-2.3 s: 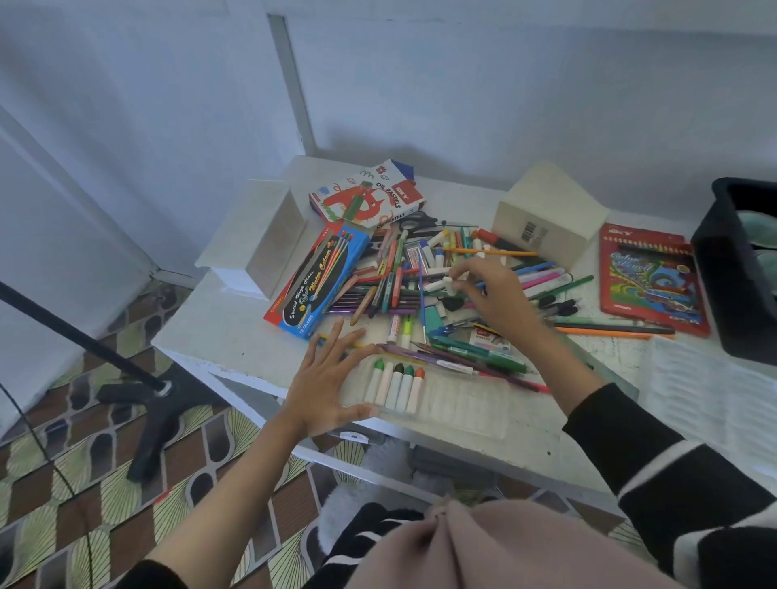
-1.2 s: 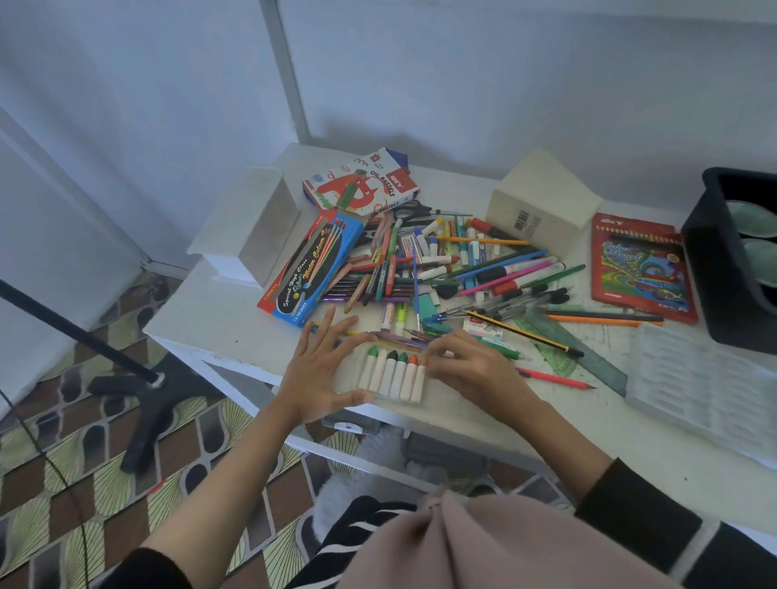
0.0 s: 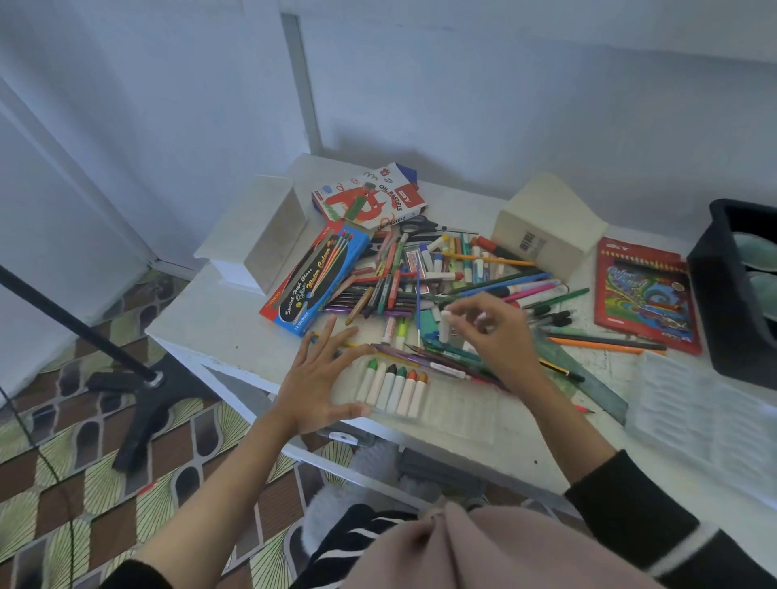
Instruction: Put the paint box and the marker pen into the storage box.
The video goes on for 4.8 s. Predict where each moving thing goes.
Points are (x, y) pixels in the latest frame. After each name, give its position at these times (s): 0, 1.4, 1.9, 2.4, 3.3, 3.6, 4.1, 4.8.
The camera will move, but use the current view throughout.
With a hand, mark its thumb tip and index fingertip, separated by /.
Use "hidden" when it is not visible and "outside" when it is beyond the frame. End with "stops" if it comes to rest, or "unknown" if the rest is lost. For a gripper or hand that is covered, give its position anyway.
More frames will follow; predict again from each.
small paint tube with brown cap: (444, 327) (429, 399) stops
small paint tube with red cap: hidden hidden (436, 276) (478, 306) (445, 391) (436, 400) stops
right hand: (446, 318)/(445, 312) (462, 306)/(453, 290) (445, 273)/(445, 273) (469, 304)/(475, 285) (444, 408)/(443, 393) (437, 418)/(433, 408) (433, 414)/(436, 398) (442, 284)/(442, 280)

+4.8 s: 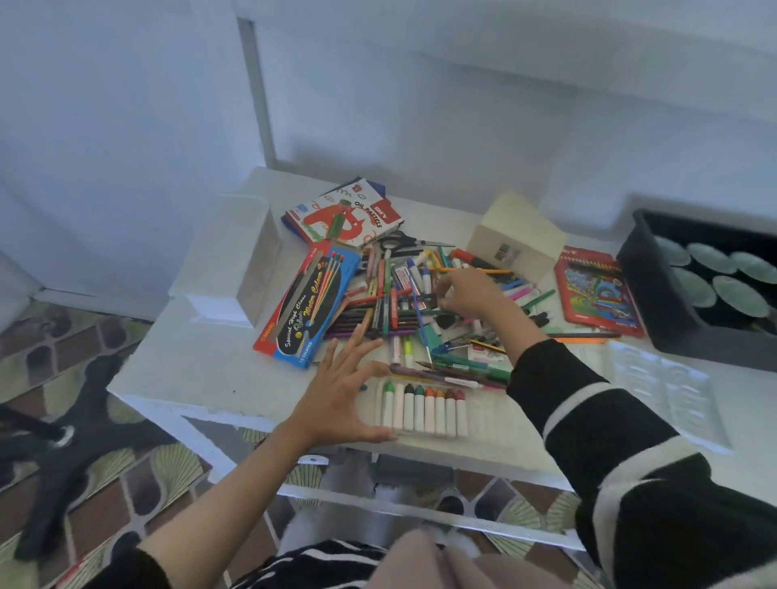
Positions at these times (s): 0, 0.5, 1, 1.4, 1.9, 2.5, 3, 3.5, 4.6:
small paint tube with blue cap: hidden hidden hidden (435, 264) (487, 377) (475, 409) (468, 414) stops
right hand: (439, 299)/(436, 294) (443, 298)/(434, 291) (423, 286)/(423, 270) (429, 272)/(427, 264) (481, 374)/(490, 375) (474, 422)/(477, 409) (471, 423)/(471, 410) (434, 299)/(434, 304) (466, 256)/(467, 257)

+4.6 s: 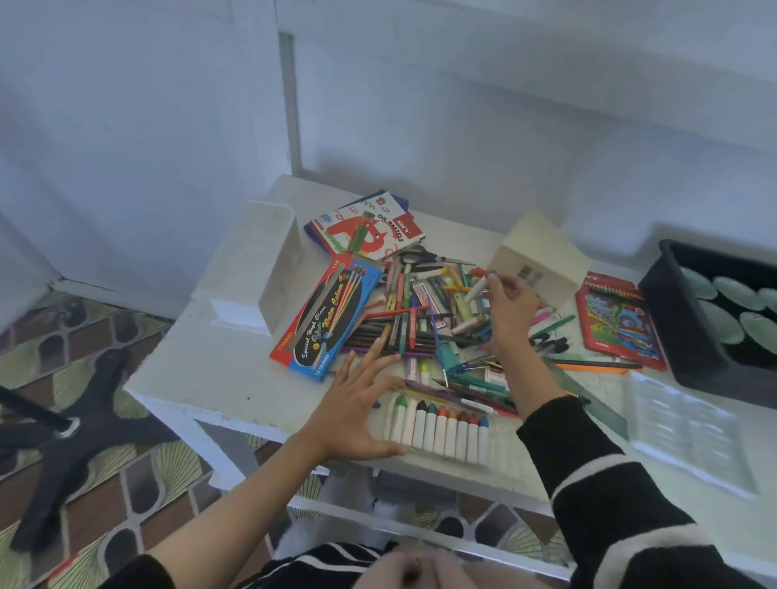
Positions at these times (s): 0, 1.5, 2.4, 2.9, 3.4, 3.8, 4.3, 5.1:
small paint tube with dark blue cap: (476, 289) (495, 444) stops
small paint tube with ochre cap: hidden hidden hidden hidden (493, 332) (531, 435) (507, 446) (506, 447)
right hand: (490, 276)/(491, 278) (487, 453)/(494, 435) (470, 328)/(468, 322) (467, 318)/(463, 319) (493, 329)/(496, 312) (539, 428)/(538, 421) (511, 460)/(505, 450) (477, 317)/(470, 317)

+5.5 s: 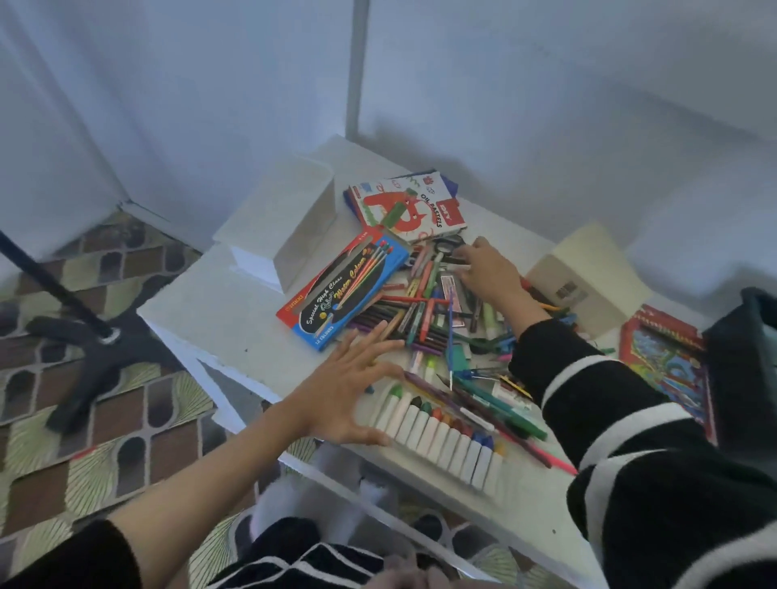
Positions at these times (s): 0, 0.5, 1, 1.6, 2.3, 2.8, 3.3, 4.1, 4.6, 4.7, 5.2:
blue and red watercolour box: (344, 287) (344, 287) (344, 287) (344, 287) (344, 287) (344, 287) (344, 287) (351, 277) (365, 292) (347, 304) (312, 320)
clear plastic paint tray: (442, 443) (442, 443) (442, 443) (442, 443) (442, 443) (434, 446) (434, 442) (443, 441) (488, 388) (502, 368) (468, 359)
small paint tube with orange cap: (437, 440) (437, 440) (437, 440) (437, 440) (437, 440) (431, 442) (433, 441) (443, 441) (490, 388) (504, 368) (469, 359)
small paint tube with brown cap: (448, 446) (448, 446) (448, 446) (448, 446) (448, 446) (441, 451) (443, 448) (455, 447) (500, 397) (516, 377) (482, 364)
small paint tube with red cap: (459, 452) (459, 452) (459, 452) (459, 452) (459, 452) (451, 458) (454, 456) (467, 455) (512, 406) (527, 386) (495, 370)
small paint tube with blue cap: (470, 458) (470, 458) (470, 458) (470, 458) (470, 458) (462, 466) (466, 463) (478, 460) (522, 414) (537, 395) (507, 374)
small paint tube with dark blue cap: (481, 464) (481, 464) (481, 464) (481, 464) (481, 464) (470, 475) (474, 470) (509, 442) (532, 423) (546, 404) (519, 380)
small paint tube with yellow cap: (458, 267) (463, 258) (509, 362) (506, 476) (506, 470) hidden hidden hidden hidden hidden hidden
left hand: (398, 435)/(409, 372) (398, 434)/(410, 368) (397, 437)/(409, 374) (393, 437)/(404, 378) (391, 437)/(403, 377) (384, 432)/(405, 376) (383, 406)/(399, 370) (366, 313)/(342, 255) (365, 330)/(372, 251) (346, 345)/(365, 268) (313, 364)/(345, 293)
right hand: (459, 268)/(454, 253) (458, 253)/(461, 252) (510, 361)/(518, 358) (504, 504)/(504, 497) (497, 478)/(515, 469) (420, 475)/(471, 417) (433, 474)/(452, 417) (443, 473)/(459, 414) (477, 423)/(501, 372) (493, 404)/(514, 352) (467, 391)/(475, 337)

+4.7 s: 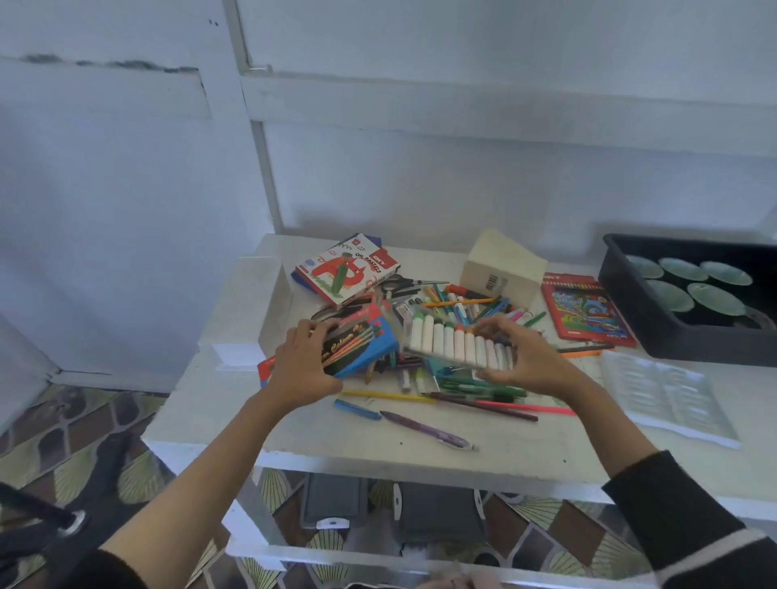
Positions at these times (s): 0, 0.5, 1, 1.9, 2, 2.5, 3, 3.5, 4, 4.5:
blue and red watercolour box: (334, 350) (311, 373) (323, 386) (339, 343) (335, 351) (310, 349) stops
clear plastic paint tray: (469, 347) (442, 352) (444, 357) hidden hidden hidden hidden hidden hidden hidden
small paint tube with orange cap: (470, 346) (443, 351) (442, 355) hidden hidden hidden hidden hidden hidden hidden
small paint tube with brown cap: (481, 349) (453, 350) (453, 353) hidden hidden hidden hidden hidden hidden hidden
small paint tube with red cap: (490, 351) (464, 349) (464, 351) hidden hidden hidden hidden hidden hidden hidden
small paint tube with blue cap: (500, 355) (474, 349) (473, 349) hidden hidden hidden hidden hidden hidden hidden
small paint tube with dark blue cap: (509, 357) (483, 348) (481, 348) hidden hidden hidden hidden hidden hidden hidden
thin blue paintbrush: hidden hidden hidden hidden hidden hidden (428, 324) (426, 322) (329, 280) (323, 284)
left hand: (345, 384)/(337, 319) (324, 410)/(328, 344) (340, 413)/(345, 338) (376, 351)/(324, 300) (373, 347)/(314, 298) (342, 330)/(278, 288) (333, 324)/(289, 294) stops
right hand: (474, 376)/(471, 332) (451, 375)/(440, 333) (453, 376)/(436, 335) (376, 321)/(356, 270) (369, 319)/(346, 273) (425, 355)/(430, 341) (423, 358)/(428, 344) (425, 344)/(430, 329) (375, 263)/(348, 262) (369, 265)/(338, 262)

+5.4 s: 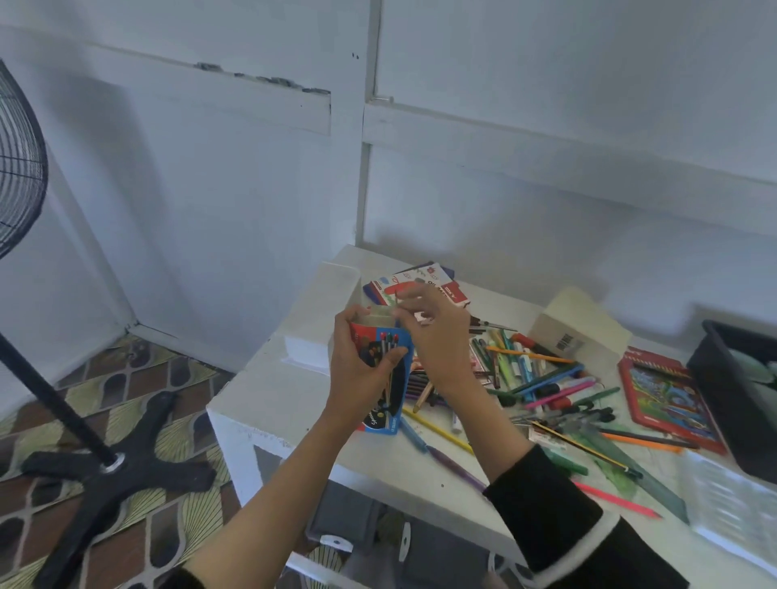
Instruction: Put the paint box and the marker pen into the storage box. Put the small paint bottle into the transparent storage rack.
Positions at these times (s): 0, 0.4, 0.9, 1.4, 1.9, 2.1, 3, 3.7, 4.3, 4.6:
blue and red watercolour box: (382, 373) (381, 377) (385, 378) (387, 376) (385, 376) (383, 376) (618, 389) outside outside outside
left hand: (405, 345)/(372, 310) (404, 345)/(372, 310) (380, 317)/(363, 299) (382, 325)/(371, 298) (380, 320)/(381, 294) (381, 313)/(384, 297) (573, 333)/(574, 331) outside outside outside
right hand: (396, 306)/(400, 292) (399, 317)/(397, 313) (407, 308)/(393, 308) (402, 313)/(393, 306) (403, 310)/(393, 307) (397, 316)/(390, 313) (569, 441)/(640, 381) outside outside outside

